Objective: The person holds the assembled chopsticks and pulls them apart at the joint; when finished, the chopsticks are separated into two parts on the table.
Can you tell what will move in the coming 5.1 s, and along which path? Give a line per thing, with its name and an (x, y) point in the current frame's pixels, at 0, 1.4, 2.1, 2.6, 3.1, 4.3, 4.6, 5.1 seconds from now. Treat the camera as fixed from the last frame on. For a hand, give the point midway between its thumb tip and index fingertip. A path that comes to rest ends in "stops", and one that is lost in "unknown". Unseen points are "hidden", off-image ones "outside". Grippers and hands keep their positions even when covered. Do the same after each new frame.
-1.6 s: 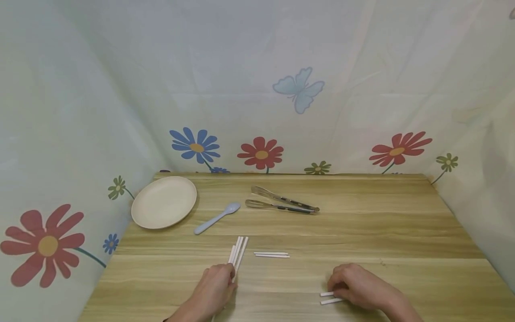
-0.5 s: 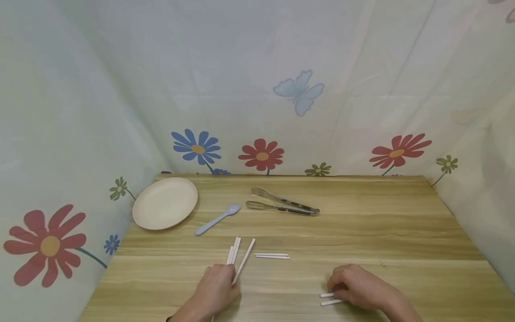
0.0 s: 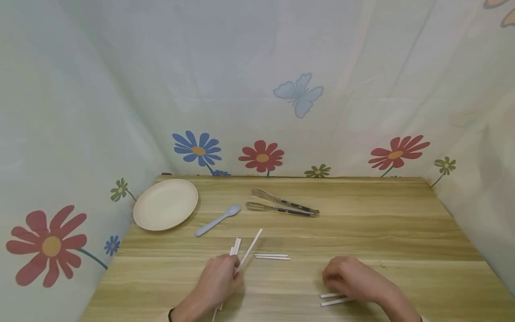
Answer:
white chopstick handle half: (252, 245) (280, 230) (289, 236) (289, 234) (324, 223) (322, 244) (325, 248) (328, 254)
white chopstick tip half: (238, 270) (254, 241) (265, 237) (268, 236) (241, 228) (265, 237) (267, 238) (271, 242)
left hand: (233, 268) (249, 240) (256, 235) (262, 234) (237, 229) (257, 236) (260, 238) (264, 241)
right hand: (319, 280) (296, 233) (286, 232) (283, 234) (313, 223) (313, 243) (316, 246) (318, 252)

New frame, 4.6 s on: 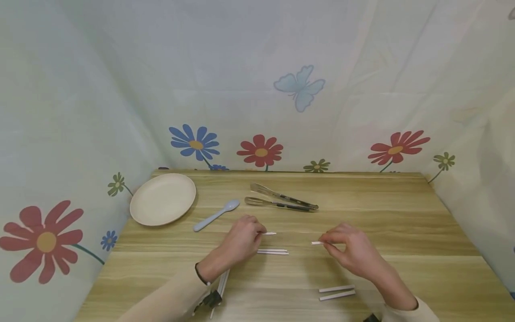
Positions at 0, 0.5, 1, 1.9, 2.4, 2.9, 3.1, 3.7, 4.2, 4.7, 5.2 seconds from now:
white chopstick handle half: (324, 243) (327, 249) (331, 257) (331, 268) (331, 271) (332, 275) (332, 276) (333, 278) (332, 278) (332, 281) (333, 283)
white chopstick tip half: (266, 233) (270, 238) (272, 241) (274, 245) (275, 247) (276, 248) (276, 248) (276, 249) (269, 248) stops
left hand: (259, 233) (263, 236) (265, 239) (265, 243) (266, 245) (266, 246) (266, 246) (266, 246) (263, 244) (252, 246) (238, 253)
right hand: (315, 242) (318, 247) (320, 256) (320, 267) (321, 269) (321, 272) (321, 274) (323, 275) (324, 276) (324, 278) (325, 280)

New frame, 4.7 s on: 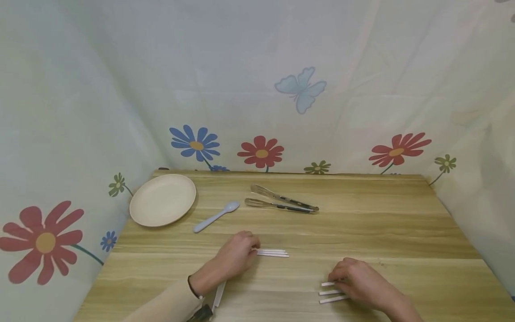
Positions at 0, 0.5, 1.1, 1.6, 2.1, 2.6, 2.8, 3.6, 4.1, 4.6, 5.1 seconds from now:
white chopstick handle half: (236, 245) (236, 245) (236, 245) (236, 245) (236, 245) (236, 245) (236, 248) (227, 248) (231, 247) (233, 243) (242, 233)
white chopstick tip half: (221, 292) (221, 292) (221, 292) (221, 292) (221, 292) (221, 292) (225, 278) (223, 273) (221, 270) (221, 267) (228, 255)
white two-piece chopstick: (219, 292) (219, 292) (219, 292) (219, 292) (219, 292) (219, 292) (219, 292) (223, 255) (213, 285) stops
left hand: (252, 248) (238, 255) (229, 264) (227, 275) (225, 277) (224, 277) (224, 277) (217, 275) (214, 275) (215, 268) (221, 258)
right hand: (324, 281) (325, 283) (327, 285) (327, 285) (326, 286) (326, 288) (327, 289) (326, 289) (326, 289) (324, 282) (317, 263)

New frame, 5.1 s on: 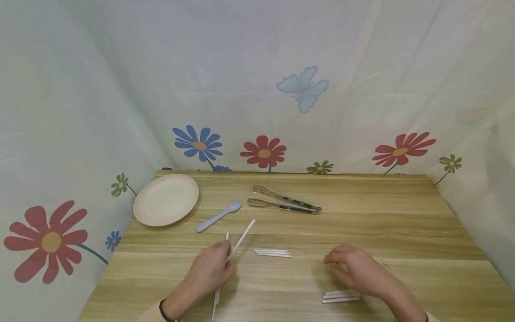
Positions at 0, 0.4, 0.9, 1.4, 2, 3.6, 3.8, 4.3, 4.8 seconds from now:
white chopstick handle half: (245, 234) (251, 231) (266, 228) (280, 233) (289, 234) (326, 218) (317, 225) (320, 232) (321, 238)
white chopstick tip half: (230, 256) (235, 252) (244, 246) (254, 242) (262, 239) (243, 220) (257, 224) (265, 233) (267, 235)
left hand: (223, 258) (229, 252) (238, 246) (248, 241) (256, 239) (241, 220) (251, 223) (259, 232) (262, 233)
right hand: (319, 264) (315, 254) (306, 240) (296, 231) (286, 231) (313, 218) (306, 221) (310, 231) (312, 239)

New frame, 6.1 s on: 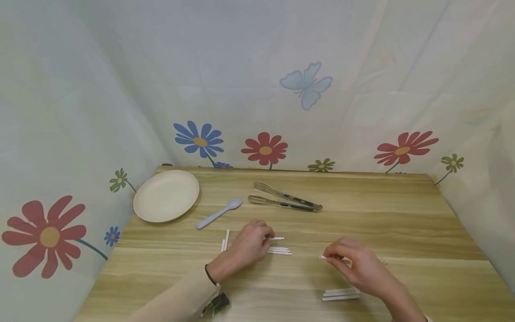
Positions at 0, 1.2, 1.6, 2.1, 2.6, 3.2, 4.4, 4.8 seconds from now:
white chopstick handle half: (330, 259) (334, 272) (334, 274) (335, 277) (335, 278) (335, 279) (336, 284) (337, 285)
left hand: (267, 237) (268, 240) (268, 241) (268, 242) (268, 244) (267, 244) (236, 255) (228, 262)
right hand: (318, 257) (321, 269) (323, 271) (324, 274) (324, 276) (324, 277) (325, 281) (326, 282)

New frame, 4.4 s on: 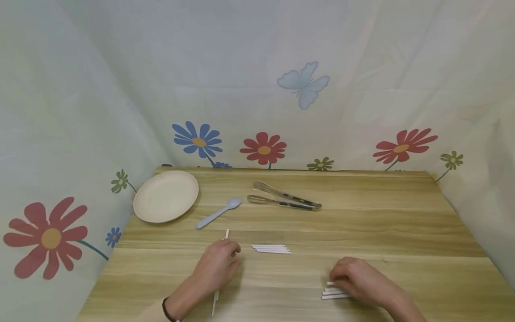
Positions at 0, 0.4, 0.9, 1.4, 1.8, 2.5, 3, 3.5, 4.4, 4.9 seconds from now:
white two-piece chopstick: (227, 235) (227, 235) (227, 235) (227, 235) (221, 265) (221, 264) (219, 263) (221, 261) (238, 238) (249, 235)
left hand: (236, 254) (228, 261) (223, 266) (220, 270) (219, 269) (216, 270) (215, 270) (216, 265) (228, 241) (238, 235)
right hand: (324, 280) (325, 280) (326, 280) (325, 281) (326, 283) (327, 283) (326, 283) (324, 273) (312, 246) (300, 235)

